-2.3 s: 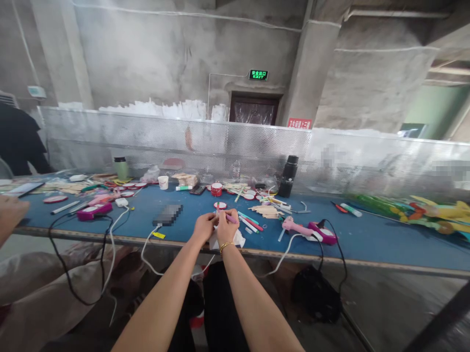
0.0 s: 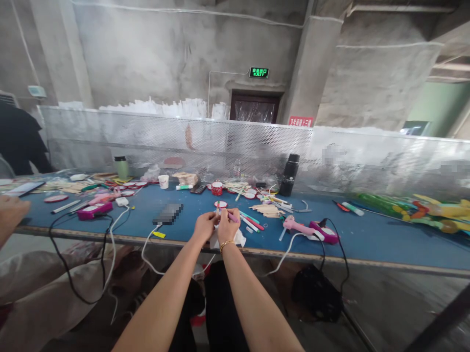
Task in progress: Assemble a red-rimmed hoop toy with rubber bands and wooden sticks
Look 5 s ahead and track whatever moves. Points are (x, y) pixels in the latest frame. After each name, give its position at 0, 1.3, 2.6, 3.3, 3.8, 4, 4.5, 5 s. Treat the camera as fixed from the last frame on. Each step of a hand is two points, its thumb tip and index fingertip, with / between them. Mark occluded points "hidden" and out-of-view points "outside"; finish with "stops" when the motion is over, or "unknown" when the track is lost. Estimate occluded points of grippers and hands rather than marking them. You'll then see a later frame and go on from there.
wooden craft stick with red tip: (218, 211) (218, 211) (218, 211) (218, 211) (217, 211) (216, 209) (219, 200) (224, 201)
left hand: (222, 215)/(217, 223) (219, 217)/(219, 223) (220, 216)/(218, 223) (220, 216)/(218, 223) (220, 215)/(219, 222) (219, 211)/(219, 212) (218, 204)/(217, 206) (174, 203)/(175, 202)

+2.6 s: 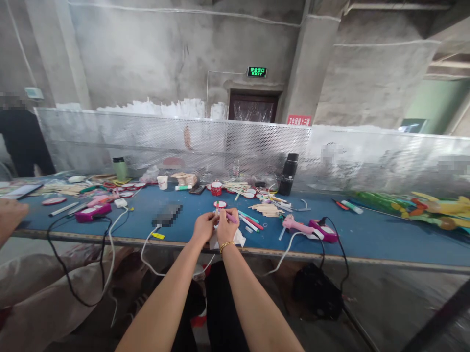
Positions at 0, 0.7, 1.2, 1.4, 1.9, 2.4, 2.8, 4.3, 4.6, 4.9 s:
wooden craft stick with red tip: (217, 211) (217, 211) (217, 211) (215, 210) (218, 200) (223, 201) stops
left hand: (219, 216)/(217, 223) (219, 216)/(217, 224) (219, 215)/(218, 222) (218, 211)/(218, 213) (217, 204)/(217, 206) (173, 204)/(175, 203) (181, 210)/(170, 202) stops
right hand: (224, 211)/(224, 215) (224, 211)/(224, 214) (224, 209)/(223, 214) (227, 207)/(225, 205) (221, 208)/(223, 206) (225, 208)/(226, 207) stops

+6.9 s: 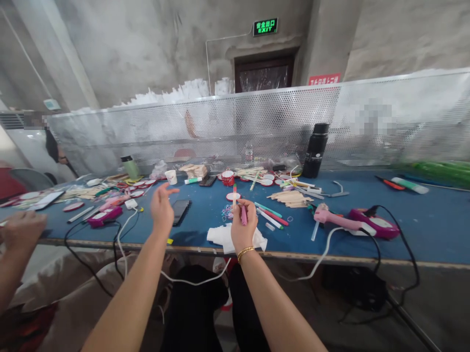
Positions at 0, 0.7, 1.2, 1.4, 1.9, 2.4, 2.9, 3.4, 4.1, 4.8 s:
wooden craft stick with red tip: (234, 198) (222, 198) (221, 208) stops
pink-purple marker pen: (244, 214) (243, 210) (239, 219) stops
left hand: (163, 189)/(167, 184) (225, 202)/(228, 206) (226, 213)/(225, 219) (226, 217)/(230, 216) stops
right hand: (237, 206)/(238, 204) (238, 202)/(238, 200) (230, 210)/(229, 213) stops

